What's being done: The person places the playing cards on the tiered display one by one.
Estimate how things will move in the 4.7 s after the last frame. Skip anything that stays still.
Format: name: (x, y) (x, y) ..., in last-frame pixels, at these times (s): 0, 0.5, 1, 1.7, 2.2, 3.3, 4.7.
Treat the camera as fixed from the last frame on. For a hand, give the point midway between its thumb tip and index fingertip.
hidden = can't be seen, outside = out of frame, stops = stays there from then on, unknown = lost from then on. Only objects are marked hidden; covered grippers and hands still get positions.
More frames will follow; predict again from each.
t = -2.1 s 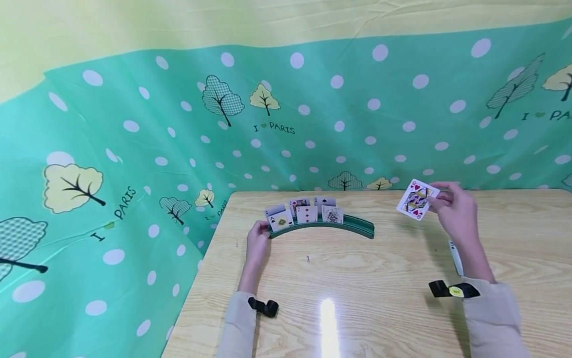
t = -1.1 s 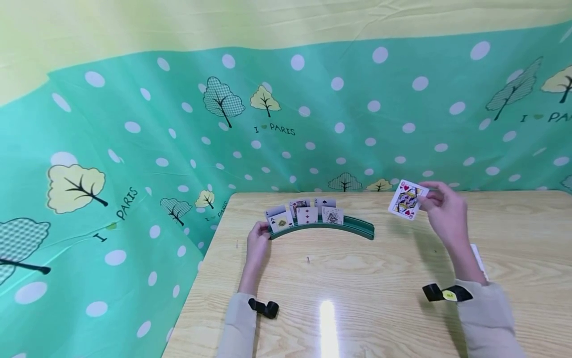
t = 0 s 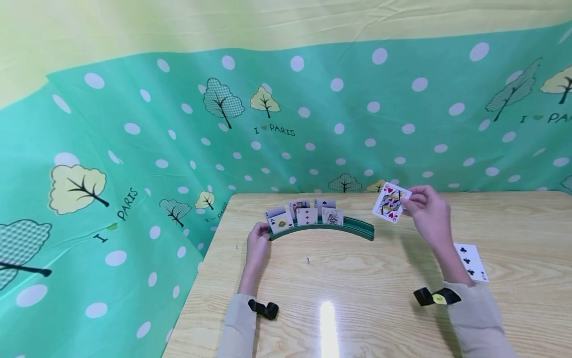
queen of hearts playing card: (391, 203) (386, 204) (381, 205) (377, 207) (374, 207) (363, 210) (358, 213)
right hand: (405, 197) (399, 199) (393, 201) (388, 203) (387, 203) (375, 208) (367, 212)

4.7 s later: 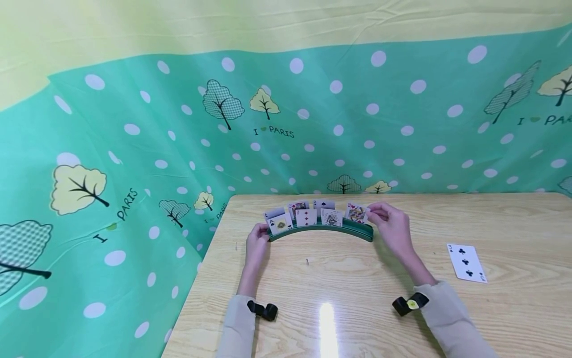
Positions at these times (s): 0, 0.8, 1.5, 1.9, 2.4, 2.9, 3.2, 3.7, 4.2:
right hand: (366, 213) (363, 214) (359, 216) (358, 216) (370, 208) (401, 198) (414, 195) (426, 195) (433, 195)

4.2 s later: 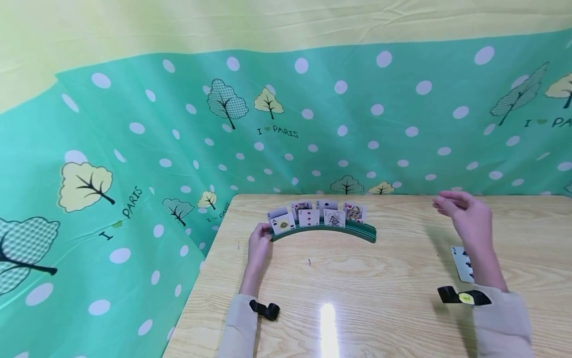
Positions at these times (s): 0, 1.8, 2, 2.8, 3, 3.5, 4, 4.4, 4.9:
three of clubs playing card: (465, 265) (465, 265) (473, 266) (468, 238) (466, 232) (465, 223) (463, 218) (460, 216) (454, 212)
right hand: (438, 196) (481, 257) (479, 258) unknown

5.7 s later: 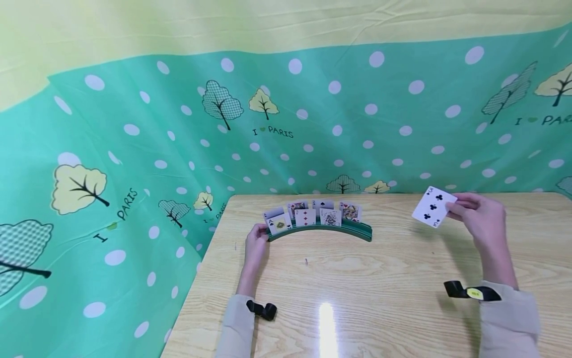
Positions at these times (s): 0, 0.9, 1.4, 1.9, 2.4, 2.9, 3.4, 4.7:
three of clubs playing card: (433, 207) (422, 201) (415, 200) (403, 203) (392, 205) (380, 211) (372, 214) (366, 221)
right hand: (451, 202) (440, 196) (432, 194) (418, 196) (404, 200) (391, 203) (382, 208) (376, 214)

